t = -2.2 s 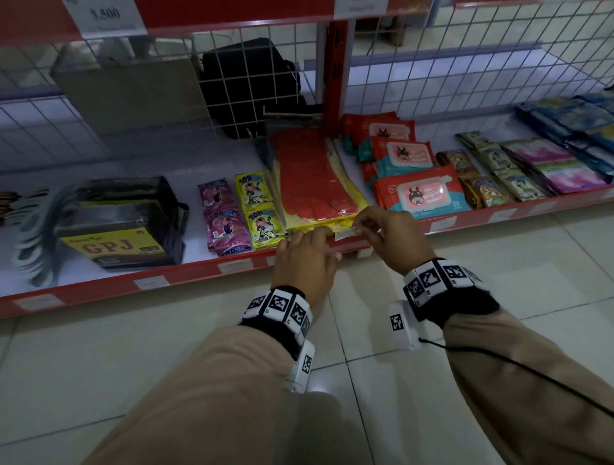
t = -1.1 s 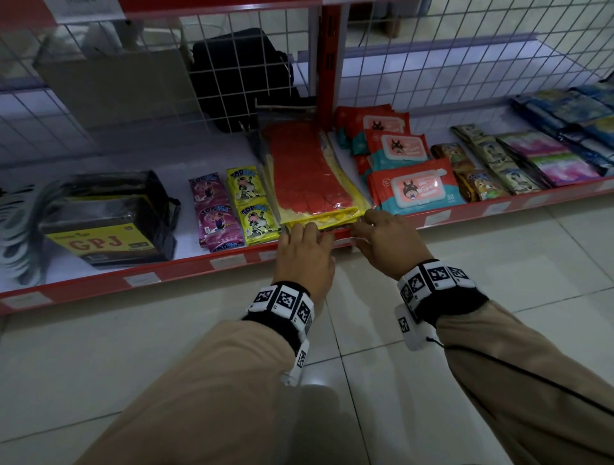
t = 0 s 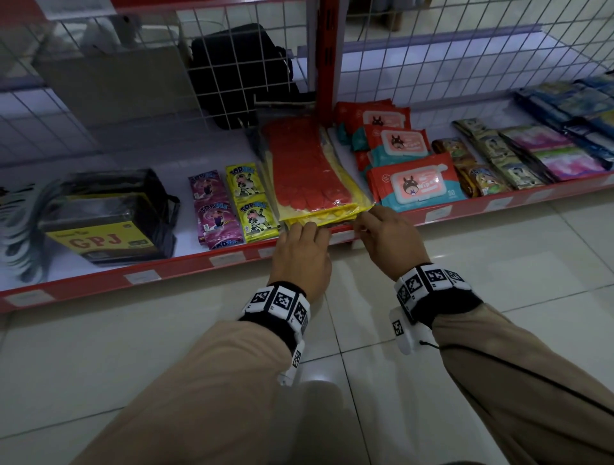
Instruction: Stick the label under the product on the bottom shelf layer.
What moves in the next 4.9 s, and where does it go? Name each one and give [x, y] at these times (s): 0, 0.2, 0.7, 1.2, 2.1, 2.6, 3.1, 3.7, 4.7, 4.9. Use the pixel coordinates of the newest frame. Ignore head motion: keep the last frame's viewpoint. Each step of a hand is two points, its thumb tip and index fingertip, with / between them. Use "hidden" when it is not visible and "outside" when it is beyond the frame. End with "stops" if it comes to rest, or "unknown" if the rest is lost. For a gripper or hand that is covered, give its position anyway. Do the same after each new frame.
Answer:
left hand: [326, 250]/[325, 234] [320, 251]/[323, 236] [321, 248]/[320, 211] [385, 72]/[378, 64] outside outside outside outside outside outside
right hand: [366, 235]/[363, 233] [367, 233]/[365, 230] [371, 219]/[371, 214] [415, 75]/[417, 65] outside outside outside outside outside outside

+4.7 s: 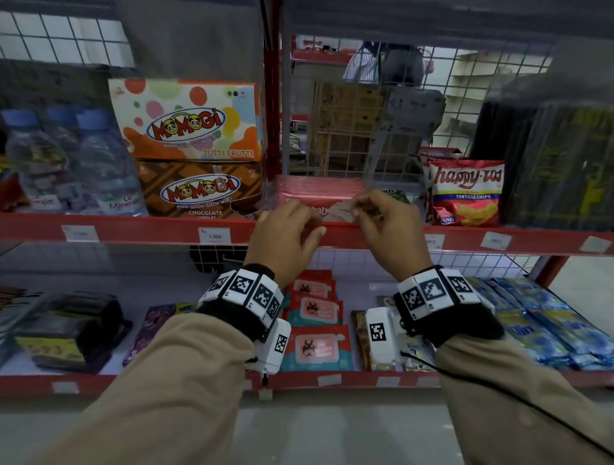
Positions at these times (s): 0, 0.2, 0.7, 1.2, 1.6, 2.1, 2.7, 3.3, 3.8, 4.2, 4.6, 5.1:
white 5.000 price label: [341, 212] [336, 215] [333, 230] [331, 238] stops
left hand: [323, 227]/[318, 222] [325, 233]/[323, 214] [327, 236]/[326, 223] [323, 231]/[320, 230] [323, 231]/[319, 230] [322, 232]/[316, 227] [308, 307]/[311, 286] [289, 407]/[276, 369] [288, 414]/[273, 374] [282, 409]/[280, 379] [306, 411]/[313, 376] [311, 418]/[318, 378]
right hand: [357, 209]/[349, 207] [354, 221]/[350, 217] [345, 229]/[339, 225] [343, 236]/[345, 230] [343, 235]/[346, 231] [345, 235]/[351, 229] [345, 322]/[344, 315] [321, 393]/[316, 385] [316, 395]/[307, 379] [323, 397]/[315, 383] [341, 393]/[335, 378] [341, 395]/[335, 381]

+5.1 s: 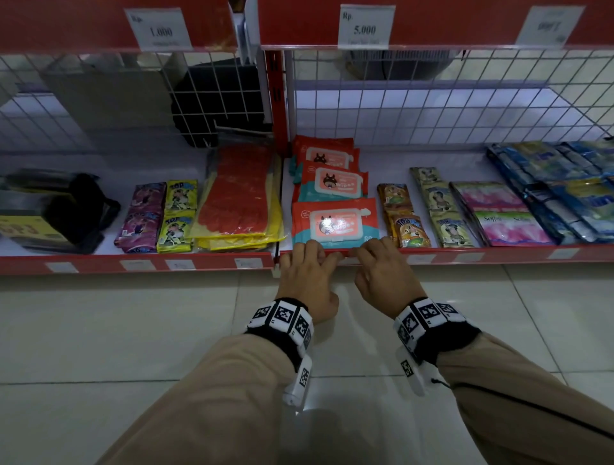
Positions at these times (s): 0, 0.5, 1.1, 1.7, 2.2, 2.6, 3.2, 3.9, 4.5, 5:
small white price label: [354, 256] [354, 256] [352, 245] [342, 260] [342, 251] [341, 260] stops
left hand: [330, 295]/[338, 257] [331, 294]/[336, 260] [335, 254]/[331, 247] [332, 261]/[329, 259] [323, 267]/[324, 247] [326, 269]/[327, 252] [323, 269]/[326, 252] [321, 270]/[327, 249] [363, 273]/[367, 247] [396, 283]/[407, 250]
right hand: [366, 273]/[358, 259] [362, 270]/[355, 259] [356, 247]/[359, 236] [355, 251]/[348, 244] [356, 250]/[351, 245] [355, 263]/[354, 254] [359, 261]/[358, 257] [368, 264]/[361, 257] [422, 276]/[421, 258] [437, 271]/[428, 258]

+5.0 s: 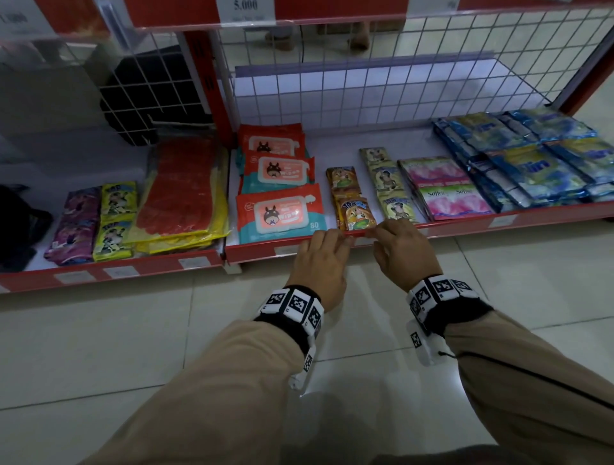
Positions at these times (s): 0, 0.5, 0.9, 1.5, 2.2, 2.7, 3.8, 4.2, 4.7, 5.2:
small white price label: [364, 241] [364, 241] [375, 233] [360, 238] [363, 234] [363, 241] [365, 241] [365, 241] hidden hidden
left hand: [342, 267]/[351, 233] [347, 274]/[350, 242] [348, 255]/[349, 238] [347, 240]/[341, 239] [351, 253]/[349, 233] [349, 251]/[346, 239] [344, 252]/[343, 236] [347, 255]/[346, 237] [381, 257]/[391, 229] [385, 251]/[395, 229]
right hand: [383, 250]/[374, 238] [377, 254]/[371, 239] [379, 233]/[375, 229] [364, 239]/[366, 232] [378, 233]/[373, 229] [380, 242]/[379, 239] [387, 244]/[383, 236] [403, 248]/[401, 235] [421, 242]/[415, 233] [425, 247]/[416, 235]

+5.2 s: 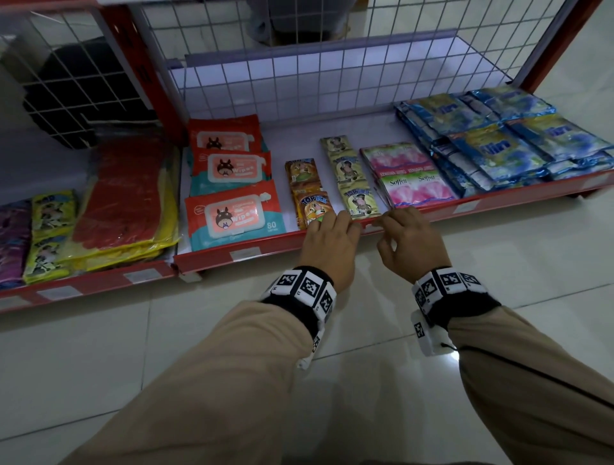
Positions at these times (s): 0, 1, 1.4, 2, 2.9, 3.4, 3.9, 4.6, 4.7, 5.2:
small white price label: [373, 227] [373, 227] [372, 223] [369, 215] [365, 221] [371, 221] [374, 227] stops
left hand: [346, 248]/[355, 223] [357, 265]/[360, 228] [355, 262]/[357, 232] [363, 221]/[353, 221] [348, 217]/[346, 225] [352, 233]/[354, 218] [361, 240]/[361, 218] [356, 237]/[358, 225] [356, 239]/[359, 225] [360, 221]/[361, 223]
right hand: [388, 240]/[379, 228] [390, 239]/[381, 227] [381, 232]/[380, 228] [370, 216]/[376, 210] [385, 211]/[381, 201] [392, 218]/[386, 214] [396, 230]/[388, 220] [394, 229]/[387, 225] [393, 229]/[386, 225] [385, 228]/[383, 224]

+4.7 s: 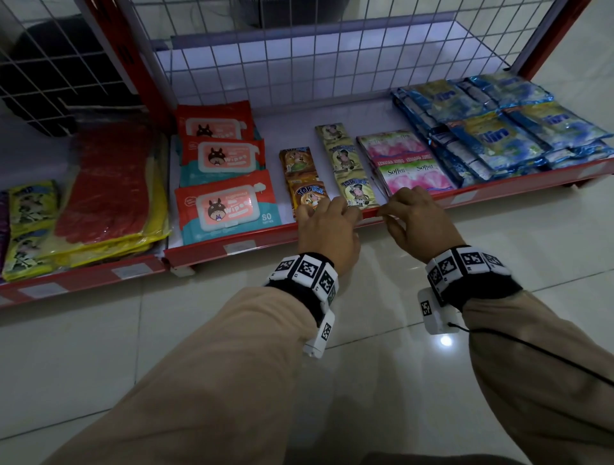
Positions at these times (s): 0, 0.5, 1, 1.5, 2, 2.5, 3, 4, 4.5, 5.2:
left hand: [355, 230]/[357, 216] [358, 212]/[359, 214] [362, 213]/[360, 211] [354, 209]/[355, 213] [352, 217]/[354, 219] [346, 219]/[353, 221] [340, 222]/[349, 220] [336, 108]/[333, 94] outside outside
right hand: [391, 220]/[384, 216] [383, 219]/[381, 215] [383, 218]/[382, 215] [383, 218]/[382, 215] [388, 218]/[384, 217] [390, 217]/[385, 214] [404, 221]/[387, 212] [406, 85]/[389, 75] outside outside

